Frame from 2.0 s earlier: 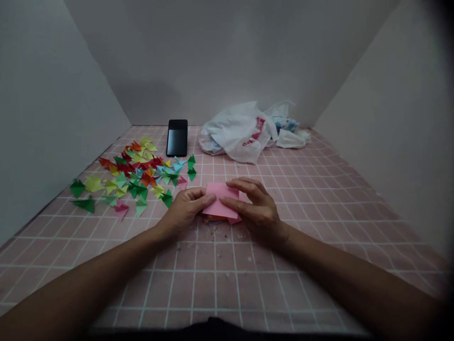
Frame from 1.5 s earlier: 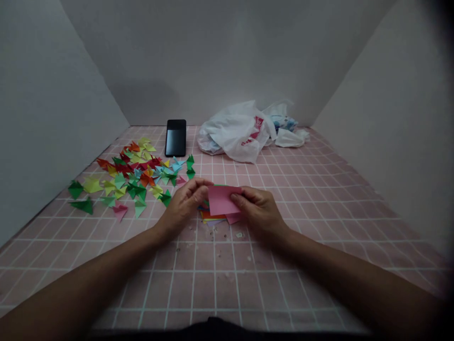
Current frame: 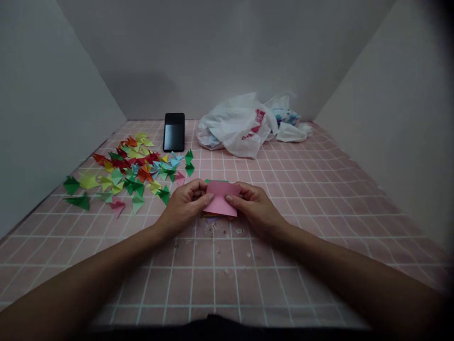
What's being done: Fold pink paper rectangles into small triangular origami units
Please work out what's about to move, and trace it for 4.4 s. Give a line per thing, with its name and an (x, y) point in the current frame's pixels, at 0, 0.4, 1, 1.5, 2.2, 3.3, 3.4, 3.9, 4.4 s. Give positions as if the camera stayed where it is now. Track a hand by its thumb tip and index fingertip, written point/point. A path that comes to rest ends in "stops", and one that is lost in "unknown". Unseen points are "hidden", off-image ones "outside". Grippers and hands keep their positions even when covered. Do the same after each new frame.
left hand: (218, 196)/(214, 194) (212, 194)/(210, 193) (209, 194)/(210, 194) (212, 192)/(212, 196) (215, 196)/(210, 201) (216, 195)/(209, 202) (215, 195)/(211, 199) (215, 194)/(209, 192) (217, 196)/(208, 194)
right hand: (223, 198)/(223, 196) (228, 198)/(226, 195) (234, 197)/(230, 197) (231, 191)/(227, 192) (226, 194)/(229, 201) (226, 193)/(230, 204) (226, 193)/(230, 203) (228, 189)/(230, 198) (229, 189)/(230, 198)

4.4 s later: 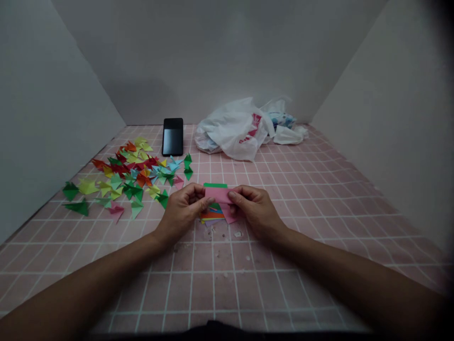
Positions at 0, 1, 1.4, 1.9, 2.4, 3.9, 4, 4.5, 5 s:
pink origami paper: (219, 195) (219, 204) (219, 205) (219, 207) (220, 213) (223, 206) (223, 206) (219, 205) (217, 208)
left hand: (215, 199)/(207, 198) (215, 201)/(214, 205) (214, 201)/(208, 209) (214, 202)/(210, 211) (218, 207)/(215, 216) (221, 205)/(212, 215) (220, 205)/(211, 215) (219, 204)/(214, 209) (218, 203)/(212, 209)
right hand: (227, 192)/(228, 201) (222, 200)/(227, 212) (221, 200)/(225, 211) (222, 201)/(224, 206) (222, 205)/(225, 213) (219, 202)/(222, 210) (220, 199)/(223, 213) (216, 207)/(224, 217) (220, 204)/(227, 212)

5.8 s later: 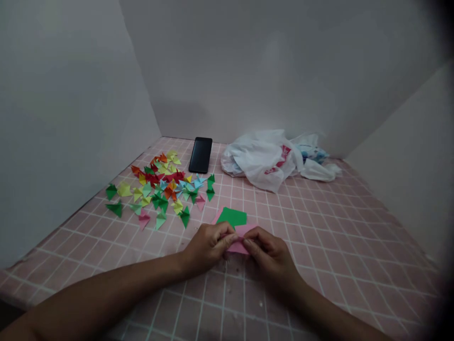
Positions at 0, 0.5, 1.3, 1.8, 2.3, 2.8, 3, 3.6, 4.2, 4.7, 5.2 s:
pink origami paper: (240, 239) (239, 229) (239, 234) (236, 225) (240, 231) (238, 227) (238, 229) (237, 225) (238, 225) (235, 233) (236, 235)
left hand: (237, 236)/(234, 245) (233, 227)/(232, 237) (235, 226)/(232, 232) (239, 219)/(232, 225) (242, 226)/(234, 231) (241, 224)/(233, 226) (240, 224)/(233, 226) (239, 220)/(232, 224) (240, 223)/(233, 226) (240, 229)/(231, 227) (240, 233)/(234, 223)
right hand: (243, 239)/(244, 249) (248, 231)/(243, 234) (244, 231)/(249, 234) (242, 222)/(249, 222) (246, 224)/(247, 222) (244, 221)/(246, 222) (242, 221)/(247, 222) (241, 219)/(247, 219) (241, 221)/(245, 219) (243, 230)/(245, 223) (244, 234)/(248, 226)

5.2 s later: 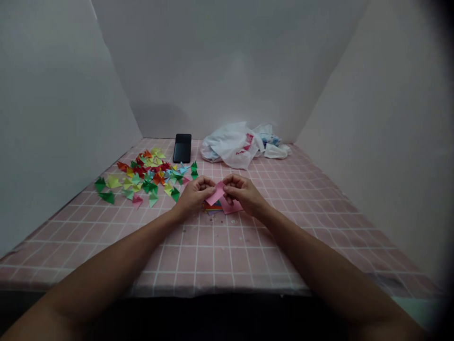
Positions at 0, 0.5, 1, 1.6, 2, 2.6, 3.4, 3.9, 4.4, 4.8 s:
right hand: (222, 189)/(225, 185) (224, 188)/(225, 184) (225, 189)/(224, 186) (226, 189)/(223, 188) (226, 187)/(222, 185) (222, 187)/(228, 195) (219, 191)/(225, 200) (219, 190)/(221, 199) (220, 188)/(223, 193) (221, 189)/(221, 188)

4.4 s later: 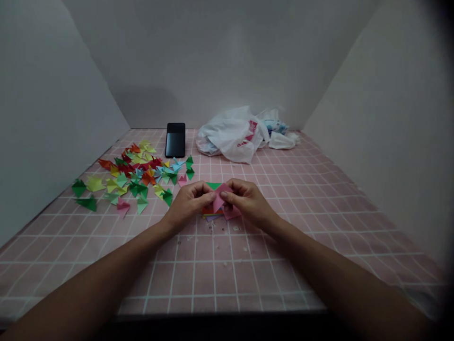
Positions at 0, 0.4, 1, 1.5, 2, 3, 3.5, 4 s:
left hand: (218, 195)/(212, 200) (218, 195)/(212, 200) (219, 190)/(213, 199) (222, 198)/(214, 197) (218, 194)/(214, 191) stops
right hand: (219, 193)/(223, 198) (221, 194)/(220, 193) (222, 196)/(219, 195) (218, 198)/(220, 193) (222, 194)/(224, 191) (225, 196)/(223, 196) (221, 188)/(226, 203) (219, 192)/(228, 208)

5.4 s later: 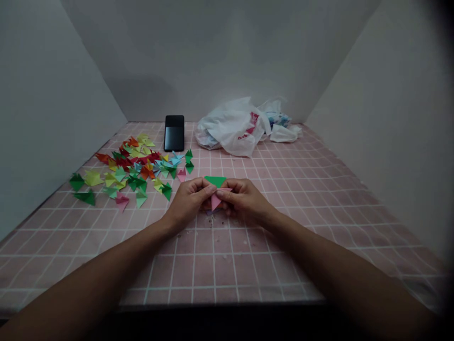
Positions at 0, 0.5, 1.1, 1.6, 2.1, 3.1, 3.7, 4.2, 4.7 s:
pink origami paper: (216, 198) (217, 197) (218, 191) stops
right hand: (214, 191)/(222, 199) (216, 188)/(223, 198) (227, 172)/(226, 190) (218, 184)/(221, 194) (215, 189)/(218, 195) (216, 191)/(219, 196) stops

